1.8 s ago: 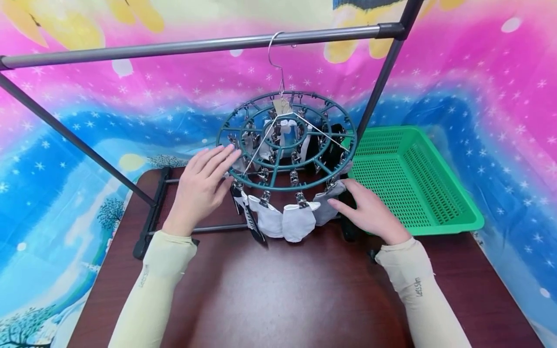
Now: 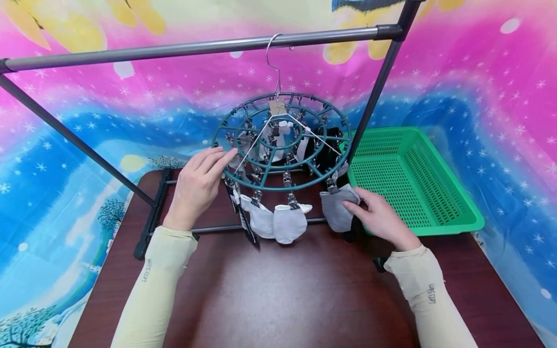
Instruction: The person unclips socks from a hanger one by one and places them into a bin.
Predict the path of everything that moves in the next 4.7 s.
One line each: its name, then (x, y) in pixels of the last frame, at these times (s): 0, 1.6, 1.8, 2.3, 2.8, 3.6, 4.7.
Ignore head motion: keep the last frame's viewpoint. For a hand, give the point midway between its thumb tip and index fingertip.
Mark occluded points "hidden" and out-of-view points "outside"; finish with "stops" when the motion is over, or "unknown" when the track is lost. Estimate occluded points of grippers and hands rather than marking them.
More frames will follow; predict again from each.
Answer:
gray sock: (339, 208) (375, 217) (374, 217) (375, 218) (374, 218) (376, 220) (393, 162)
right hand: (349, 205) (383, 204) (381, 205) (381, 208) (379, 209) (380, 208) (396, 147)

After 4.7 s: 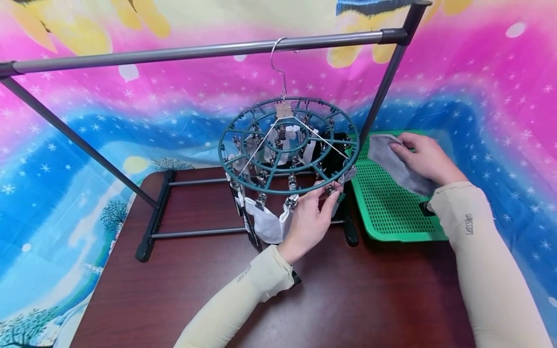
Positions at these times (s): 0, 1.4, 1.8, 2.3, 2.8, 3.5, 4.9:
gray sock: (397, 165) (373, 173) (371, 179) (369, 184) (370, 184) (370, 186) (374, 197)
gray sock: (346, 179) (346, 179) (346, 179) (346, 179) (346, 179) (346, 179) (339, 195)
right hand: (400, 150) (371, 161) (370, 163) (372, 163) (375, 167) (376, 172) (350, 187)

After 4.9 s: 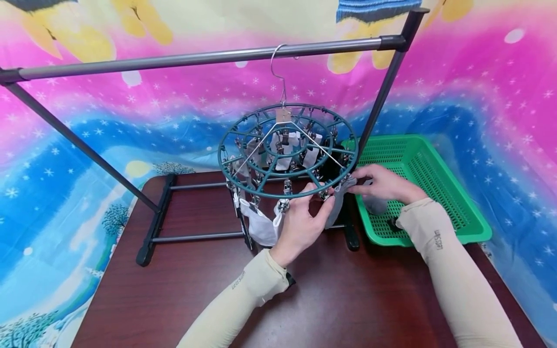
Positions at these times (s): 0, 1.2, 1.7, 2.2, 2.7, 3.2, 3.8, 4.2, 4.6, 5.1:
gray sock: (339, 198) (353, 192) (376, 196) (377, 198) (375, 206) (376, 207) (367, 202) stops
left hand: (337, 193) (307, 192) (315, 204) (361, 217) (353, 185) (360, 185) (346, 187) (343, 188) stops
right hand: (351, 191) (371, 185) (372, 181) (370, 185) (365, 194) (363, 195) (366, 188) (367, 189) stops

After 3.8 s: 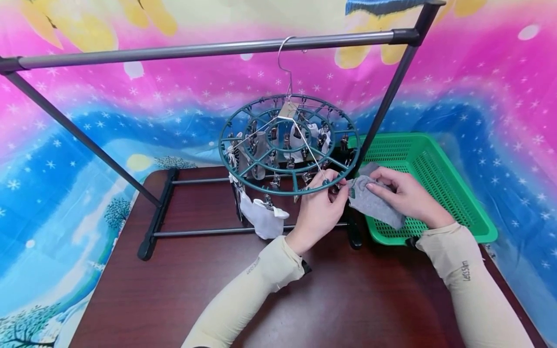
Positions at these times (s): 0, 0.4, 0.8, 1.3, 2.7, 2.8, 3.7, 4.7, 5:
gray sock: (374, 201) (373, 202) (372, 202) (372, 203) (398, 173) (396, 174) (402, 185) stops
right hand: (372, 187) (372, 188) (372, 189) (374, 192) (402, 155) (403, 157) (409, 177) (409, 184) (409, 185)

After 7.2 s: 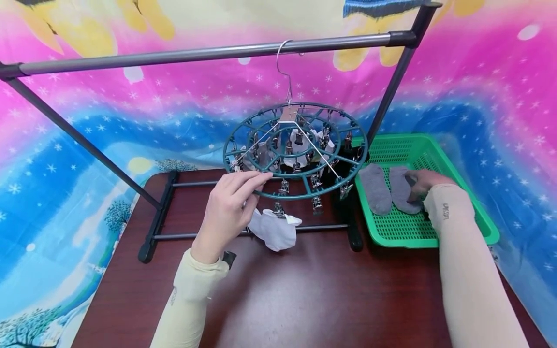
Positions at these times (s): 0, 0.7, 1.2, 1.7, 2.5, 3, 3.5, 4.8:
gray sock: (403, 189) (415, 193) stops
white sock: (279, 231) (279, 231) (279, 231) (279, 231) (330, 237) (341, 240) (348, 240) (348, 241)
left hand: (265, 183) (275, 193) (258, 189) (262, 193) (280, 199) (282, 198) (283, 198) (332, 205)
right hand: (410, 183) (387, 181) (354, 214) (327, 224) (326, 231) (332, 229) stops

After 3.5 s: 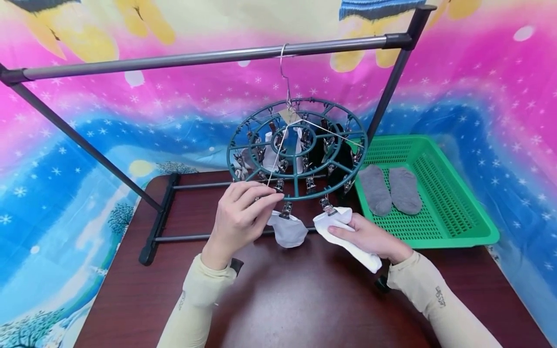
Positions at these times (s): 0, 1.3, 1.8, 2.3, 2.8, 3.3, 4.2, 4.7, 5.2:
white sock: (344, 239) (344, 240) (346, 239) (346, 240) (344, 240) (344, 242) (396, 181) (381, 178) (383, 178)
left hand: (281, 199) (330, 205) (333, 206) (333, 209) (328, 206) (319, 201) (313, 200) stops
right hand: (331, 228) (329, 230) (330, 231) (331, 232) (329, 234) (332, 235) (389, 173) (380, 173) (382, 171)

